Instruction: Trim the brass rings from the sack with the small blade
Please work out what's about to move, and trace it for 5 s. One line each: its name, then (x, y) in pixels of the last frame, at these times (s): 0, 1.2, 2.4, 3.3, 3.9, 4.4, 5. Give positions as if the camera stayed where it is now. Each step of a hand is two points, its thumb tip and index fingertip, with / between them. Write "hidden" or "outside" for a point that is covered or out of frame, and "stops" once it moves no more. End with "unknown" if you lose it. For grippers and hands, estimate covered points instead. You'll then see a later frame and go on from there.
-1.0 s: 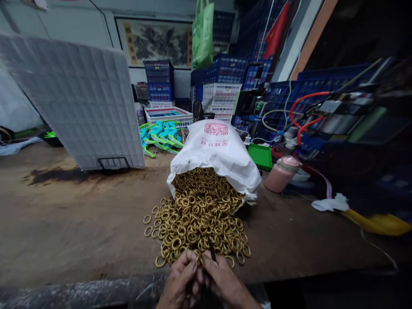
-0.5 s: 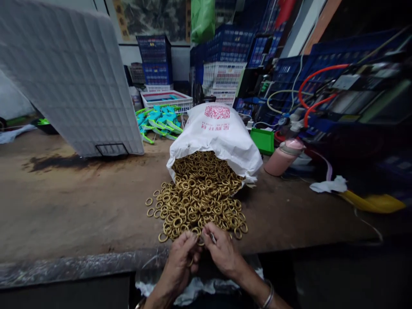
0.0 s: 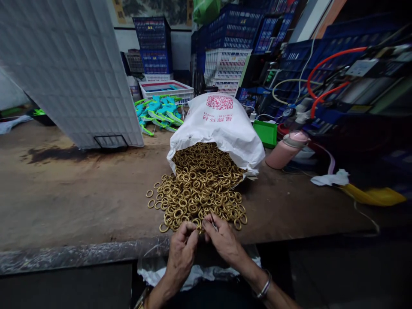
small dark blade with white handle: (214, 225) (215, 228) (237, 226) (230, 232) (222, 236) (222, 238) (233, 233)
brass ring: (198, 227) (202, 241) (202, 249) hidden hidden hidden hidden
brass ring: hidden hidden (226, 227) (222, 231) (207, 238) (207, 241) (214, 253)
left hand: (200, 228)/(197, 234) (204, 236)/(205, 245) (203, 248)/(202, 249) (207, 244)/(205, 243) (209, 237)/(206, 247) (206, 239)/(206, 247) (211, 251)/(212, 261)
right hand: (204, 219)/(206, 232) (202, 226)/(202, 238) (234, 228)/(230, 226) (226, 233)/(226, 233) (209, 233)/(211, 239) (214, 235)/(212, 241) (238, 238)/(231, 230)

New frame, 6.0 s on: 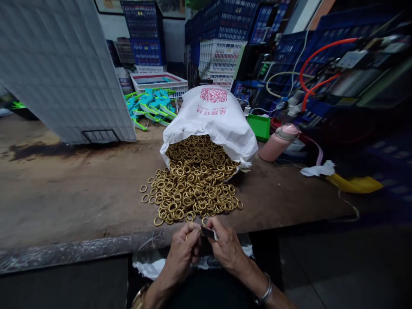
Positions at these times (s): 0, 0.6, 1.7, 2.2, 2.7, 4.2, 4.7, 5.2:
small dark blade with white handle: (209, 233) (211, 227) (217, 223) (206, 222) (214, 216) (206, 233) (205, 225) (188, 221)
handful of brass rings: hidden hidden (185, 250) (182, 249) (185, 249) hidden hidden (176, 257)
brass ring: (200, 229) (198, 230) (191, 233) hidden hidden hidden hidden hidden
brass ring: hidden hidden (206, 222) (203, 225) (200, 230) (196, 231) (204, 246) hidden
left hand: (200, 227)/(200, 231) (199, 227)/(199, 237) (190, 231)/(192, 245) (188, 231)/(190, 229) (194, 230)/(194, 226) (195, 229)/(193, 238) (198, 244)/(198, 252) (183, 236)/(187, 235)
right hand: (210, 232)/(207, 230) (201, 222)/(203, 232) (217, 226)/(214, 222) (210, 225)/(208, 221) (201, 226)/(202, 227) (207, 235)/(201, 235) (216, 235)/(207, 227) (196, 226)/(192, 214)

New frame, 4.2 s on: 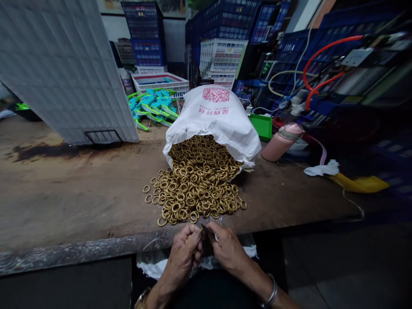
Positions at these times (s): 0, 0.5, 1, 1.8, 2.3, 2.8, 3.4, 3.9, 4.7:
small dark blade with white handle: (210, 233) (209, 225) (192, 221) (217, 209) (218, 211) (215, 214) (202, 235) (217, 223) (213, 220)
white woven collection bag: (206, 262) (206, 262) (206, 262) (206, 262) (206, 262) (206, 262) (206, 262) (206, 262) (200, 298)
handful of brass rings: hidden hidden (181, 258) (185, 243) (189, 238) hidden hidden (177, 284) hidden
brass ring: (200, 232) (209, 247) hidden hidden hidden hidden hidden hidden hidden
brass ring: hidden hidden hidden (203, 222) (201, 230) (200, 229) (193, 231) (191, 258) hidden
left hand: (199, 230)/(198, 238) (204, 244)/(203, 252) (187, 236)/(192, 236) (191, 225)/(194, 222) (204, 232)/(203, 230) (200, 230)/(199, 236) (198, 231)/(196, 234) (193, 260)/(190, 264) (186, 251)/(183, 254)
right hand: (212, 235)/(205, 236) (220, 235)/(211, 228) (200, 227)/(195, 215) (205, 217)/(204, 218) (201, 217)/(204, 225) (202, 218)/(204, 229) (215, 244)/(203, 235) (227, 230)/(218, 222) (224, 226)/(218, 220)

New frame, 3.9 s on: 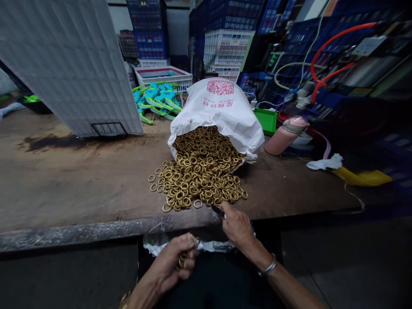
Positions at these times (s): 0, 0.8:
left hand: (196, 241)/(193, 245) (189, 235)/(186, 238)

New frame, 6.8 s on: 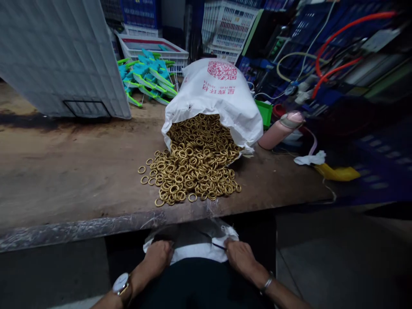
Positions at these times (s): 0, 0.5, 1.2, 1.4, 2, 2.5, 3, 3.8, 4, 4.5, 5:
small dark blade with white handle: (220, 246) (257, 202) (252, 192) (239, 202) (226, 207) (207, 212) (201, 208) (190, 199) (190, 199) (201, 207) (205, 203)
brass ring: hidden hidden (241, 191) (225, 209) (210, 217) (202, 216) (203, 223) (178, 230) (178, 230) hidden hidden
left hand: (172, 250)/(172, 250) (190, 247)/(191, 252) (212, 239)/(217, 233) (219, 228)/(225, 213) (214, 218)/(211, 221) (201, 216)/(199, 219) (200, 224)/(200, 229) (182, 211)/(183, 218) (185, 211)/(185, 215) (195, 206)/(194, 213) (195, 209)/(195, 219)
right hand: (231, 247)/(226, 248) (251, 198)/(247, 192) (242, 191)/(241, 192) (228, 205)/(225, 203) (212, 211)/(212, 216) (209, 217)/(202, 214) (210, 216)/(203, 211) (200, 203)/(193, 196) (200, 204)/(193, 195) (197, 207)/(196, 208) (196, 203)/(197, 213)

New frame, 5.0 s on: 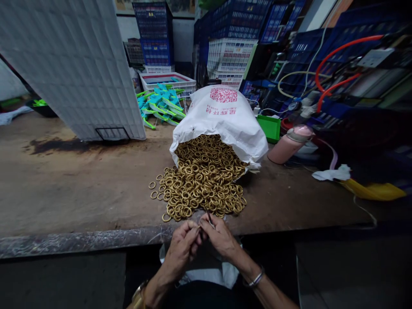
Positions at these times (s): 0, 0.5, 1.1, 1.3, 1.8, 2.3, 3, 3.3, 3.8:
small dark blade with white handle: (210, 220) (199, 230) (193, 218) (186, 212) (196, 223) (204, 220) (199, 229) (199, 232) (192, 211)
brass ring: (198, 227) (192, 227) (185, 235) (181, 236) hidden hidden hidden hidden hidden
brass ring: hidden hidden hidden hidden (189, 220) (192, 223) (190, 226) (191, 230) hidden
left hand: (199, 226)/(199, 237) (196, 224)/(193, 231) (186, 230)/(192, 239) (183, 229)/(185, 228) (187, 219)/(188, 226) (194, 223)/(194, 234) (191, 227)/(188, 232) (189, 233)/(189, 240) (184, 229)/(187, 244)
right hand: (201, 220)/(202, 230) (206, 235)/(198, 233) (202, 224)/(193, 213) (195, 217)/(189, 209) (193, 222)/(188, 220) (194, 216)/(197, 228) (206, 238)/(194, 231) (205, 239)/(193, 238) (205, 218)/(193, 202)

